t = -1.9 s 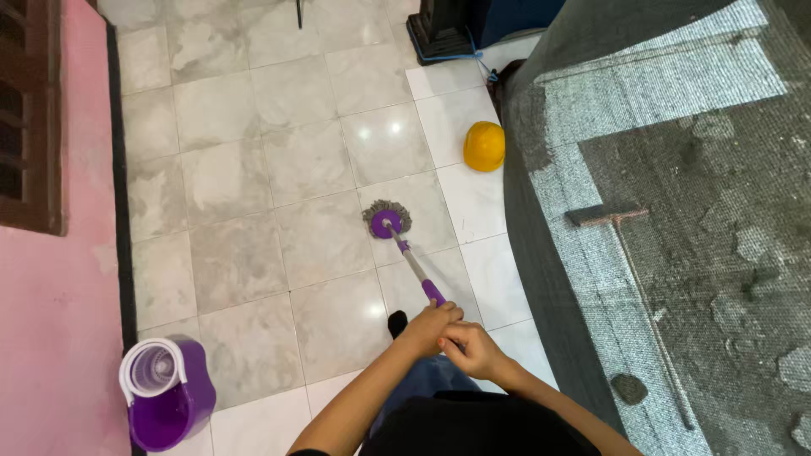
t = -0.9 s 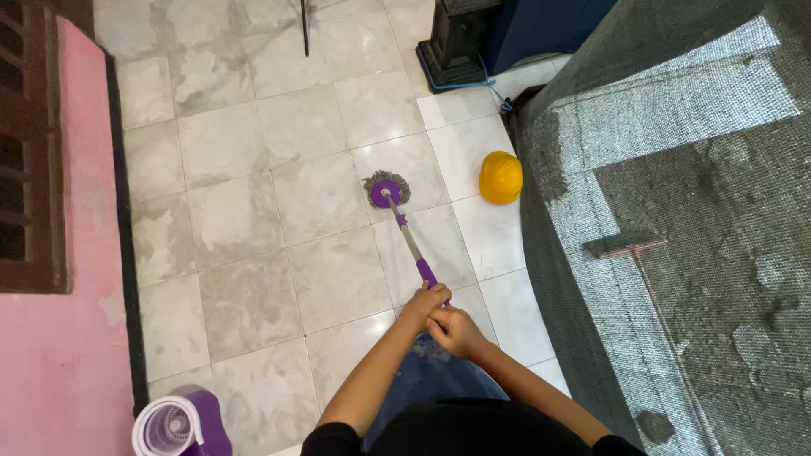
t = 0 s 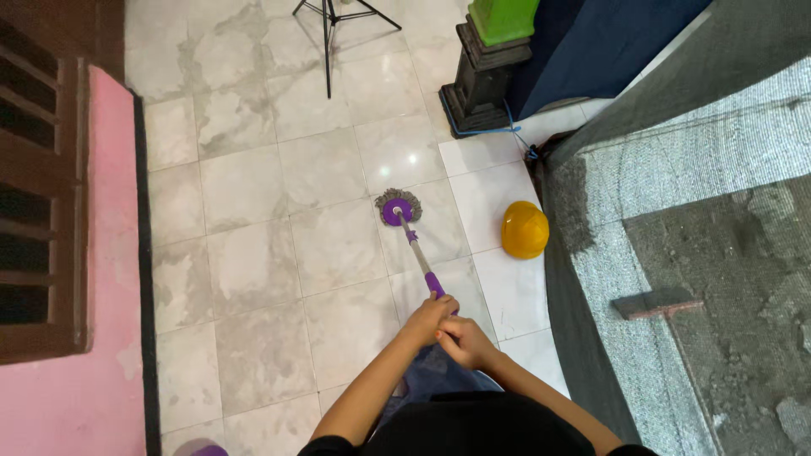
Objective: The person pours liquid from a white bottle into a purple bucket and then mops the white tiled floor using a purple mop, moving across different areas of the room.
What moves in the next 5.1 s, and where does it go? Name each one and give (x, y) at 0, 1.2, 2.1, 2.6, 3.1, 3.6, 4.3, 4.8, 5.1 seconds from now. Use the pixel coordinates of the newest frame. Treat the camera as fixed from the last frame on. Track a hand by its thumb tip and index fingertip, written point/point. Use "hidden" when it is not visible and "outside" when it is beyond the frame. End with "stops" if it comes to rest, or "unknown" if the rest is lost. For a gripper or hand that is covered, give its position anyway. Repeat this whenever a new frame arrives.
purple spin mop: (413, 238) (406, 172) (364, 126) (356, 167) (359, 248) (370, 337) (340, 375) (242, 395) (229, 404)
left hand: (453, 327)/(453, 317) (445, 247)/(447, 233) (424, 179)/(420, 172) (436, 192)/(428, 186) (440, 236)/(429, 233) (446, 298)/(434, 298) (421, 323)/(410, 324) (338, 336)/(327, 338) (320, 345)/(309, 345)
right hand: (440, 335)/(448, 342) (431, 242)/(442, 249) (411, 178)/(420, 181) (434, 200)/(440, 201) (449, 250)/(457, 244) (465, 320)/(467, 314) (434, 349)/(440, 337) (338, 371)/(344, 363) (318, 379)/(323, 369)

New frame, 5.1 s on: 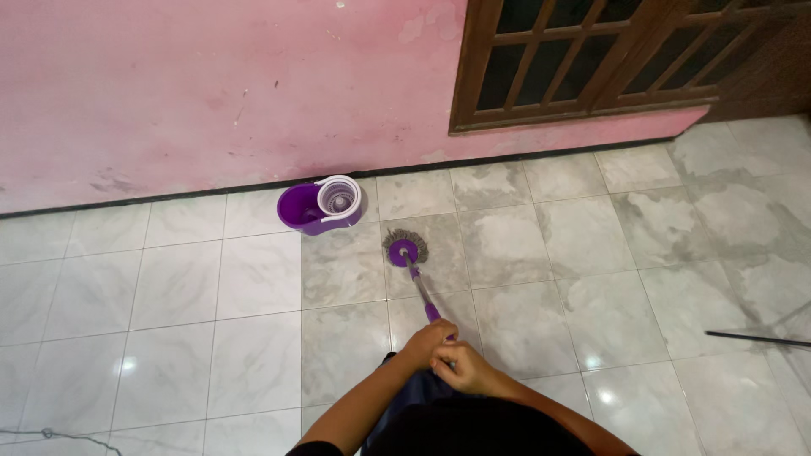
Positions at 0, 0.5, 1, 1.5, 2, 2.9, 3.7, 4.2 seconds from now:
purple spin mop: (416, 274) (359, 260) (252, 308) (200, 290) (176, 276) (49, 274) outside outside
left hand: (453, 351)/(452, 338) (415, 320)/(411, 313) (334, 326)/(328, 313) (282, 281)/(277, 279) (263, 264)/(258, 262) (148, 257)/(142, 254) (104, 259)/(102, 255) (8, 270)/(0, 267)
right hand: (432, 364)/(439, 368) (393, 337)/(403, 339) (318, 342)/(321, 342) (267, 293)/(277, 291) (247, 274)/(253, 272) (117, 267)/(127, 262) (47, 265)/(63, 261) outside

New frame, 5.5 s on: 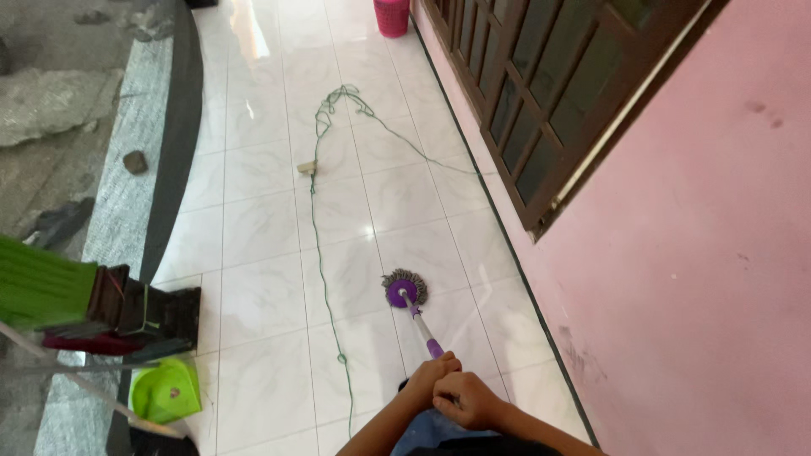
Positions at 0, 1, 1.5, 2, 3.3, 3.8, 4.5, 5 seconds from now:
purple spin mop: (416, 313) (375, 205) (374, 182) (367, 121) (334, 65) (318, 40) (310, 27) outside
left hand: (455, 389)/(456, 378) (408, 279)/(410, 272) (408, 245)/(408, 239) (395, 182)/(397, 176) (366, 107)/(368, 105) (344, 87)/(346, 84) (334, 70)/(337, 68) (323, 16)/(325, 13)
right hand: (438, 402)/(444, 403) (383, 275)/(391, 279) (383, 238)/(390, 241) (376, 165)/(384, 169) (350, 87)/(353, 90) (324, 62)/(328, 65) (311, 45)/(316, 47) outside

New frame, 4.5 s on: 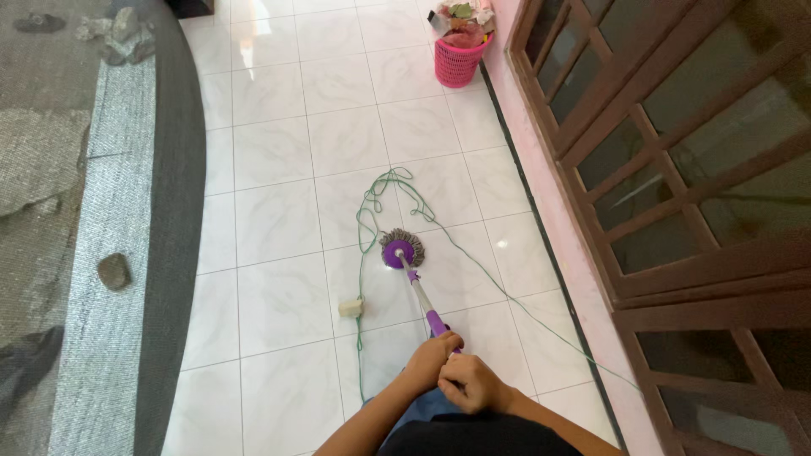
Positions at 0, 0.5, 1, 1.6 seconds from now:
purple spin mop: (414, 279) (394, 171) (396, 63) (388, 81)
left hand: (455, 359)/(457, 348) (430, 235)/(432, 226) (428, 147)/(436, 133) (419, 148)/(422, 138)
right hand: (441, 383)/(450, 387) (414, 232)/(425, 237) (416, 126)/(425, 130) (404, 134)/(414, 141)

